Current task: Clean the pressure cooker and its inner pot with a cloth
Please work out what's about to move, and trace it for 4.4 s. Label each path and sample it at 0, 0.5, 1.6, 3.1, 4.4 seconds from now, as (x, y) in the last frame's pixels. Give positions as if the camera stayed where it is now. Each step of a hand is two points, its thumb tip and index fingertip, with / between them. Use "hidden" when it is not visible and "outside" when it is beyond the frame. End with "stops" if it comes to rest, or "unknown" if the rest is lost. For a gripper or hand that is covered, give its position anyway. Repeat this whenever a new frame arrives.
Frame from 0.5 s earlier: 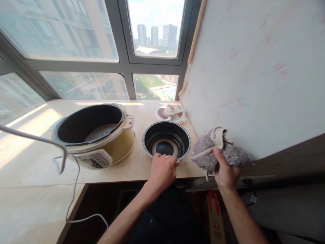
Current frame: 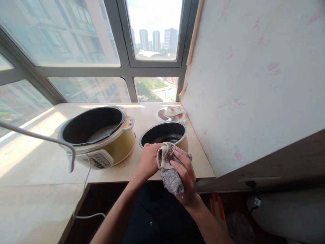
gray-purple cleaning cloth: (172, 168) (179, 154) (194, 151) (190, 148) (190, 148)
copper-colored inner pot with black lining: (164, 139) (161, 138) (164, 147) (157, 148) (162, 147)
left hand: (167, 151)/(164, 159) (160, 144)/(162, 149) (144, 146)/(147, 152) (147, 134)/(140, 150) (141, 134)/(139, 145)
right hand: (171, 170)/(170, 162) (178, 154)/(180, 142) (190, 150)/(177, 134) (189, 142)/(191, 133) (187, 146)/(191, 134)

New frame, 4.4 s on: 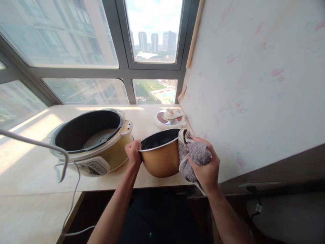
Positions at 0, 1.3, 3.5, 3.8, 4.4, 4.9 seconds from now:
gray-purple cleaning cloth: (192, 156) (190, 137) (192, 174) (196, 175) (203, 181) (203, 183)
copper-colored inner pot with black lining: (161, 153) (163, 157) (164, 146) (170, 150) (179, 142) (186, 141)
left hand: (140, 140)/(138, 151) (135, 144)/(136, 157) (132, 148)/(133, 155) (139, 145)/(145, 162) (170, 138)/(165, 154) (182, 140)/(174, 152)
right hand: (189, 153)/(192, 141) (180, 138)/(183, 138) (187, 164)/(194, 158) (195, 162)/(200, 161) (202, 172)/(209, 170) (203, 172)/(208, 172)

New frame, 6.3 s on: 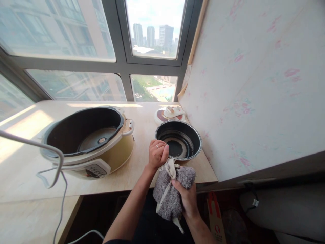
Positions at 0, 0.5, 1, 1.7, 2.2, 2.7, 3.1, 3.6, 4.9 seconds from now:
gray-purple cleaning cloth: (173, 189) (152, 177) (64, 173) (92, 120) (104, 135) (107, 139) (96, 138) (103, 137) (99, 145)
left hand: (165, 147)/(166, 154) (156, 202)/(133, 163) (70, 177)/(15, 146) (87, 122)/(85, 111) (105, 133)/(107, 125) (101, 151)/(112, 149) (86, 142)/(101, 133) (95, 144)/(102, 128) (97, 148)/(97, 144)
right hand: (172, 178)/(177, 169) (144, 173)/(152, 159) unknown

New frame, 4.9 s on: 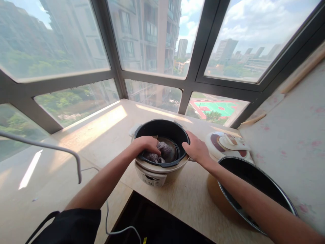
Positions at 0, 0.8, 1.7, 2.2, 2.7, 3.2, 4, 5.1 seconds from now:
gray-purple cleaning cloth: (160, 152) (170, 153) (155, 148) (165, 158) (167, 146) (154, 151) (178, 136) (150, 149)
left hand: (160, 156)/(157, 150) (160, 154)/(177, 156) (153, 145)/(160, 143) (165, 156)/(177, 159) (167, 142)/(174, 139) (152, 151)/(159, 150) (178, 132)/(180, 131) (145, 141)/(158, 148)
right hand: (186, 142)/(184, 132) (186, 143)/(184, 132) (186, 143)/(183, 132) (186, 143)/(185, 131) (186, 143)/(183, 134) (186, 143)/(183, 136) (188, 134)/(186, 130) (186, 141)/(184, 131)

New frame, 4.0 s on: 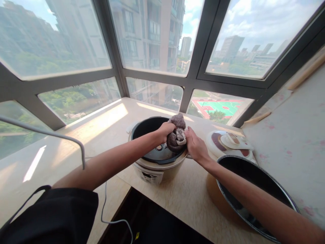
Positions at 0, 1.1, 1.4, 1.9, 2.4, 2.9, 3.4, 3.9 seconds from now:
gray-purple cleaning cloth: (177, 134) (147, 146) (152, 137) (163, 139) (154, 141) (156, 141) (152, 151) (167, 150)
left hand: (176, 130)/(179, 128) (142, 138)/(155, 145) (154, 134)/(157, 138) (170, 134)/(172, 135) (156, 135)/(160, 138) (151, 138)/(157, 136) (156, 150)/(151, 150) (173, 148)/(173, 150)
right hand: (186, 131)/(185, 128) (184, 139)/(182, 128) stops

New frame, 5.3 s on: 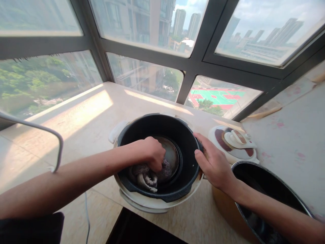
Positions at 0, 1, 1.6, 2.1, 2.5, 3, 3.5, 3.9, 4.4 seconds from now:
gray-purple cleaning cloth: hidden (169, 154) (145, 131) (74, 166) (106, 173) (105, 139) (104, 152) (101, 183) hidden

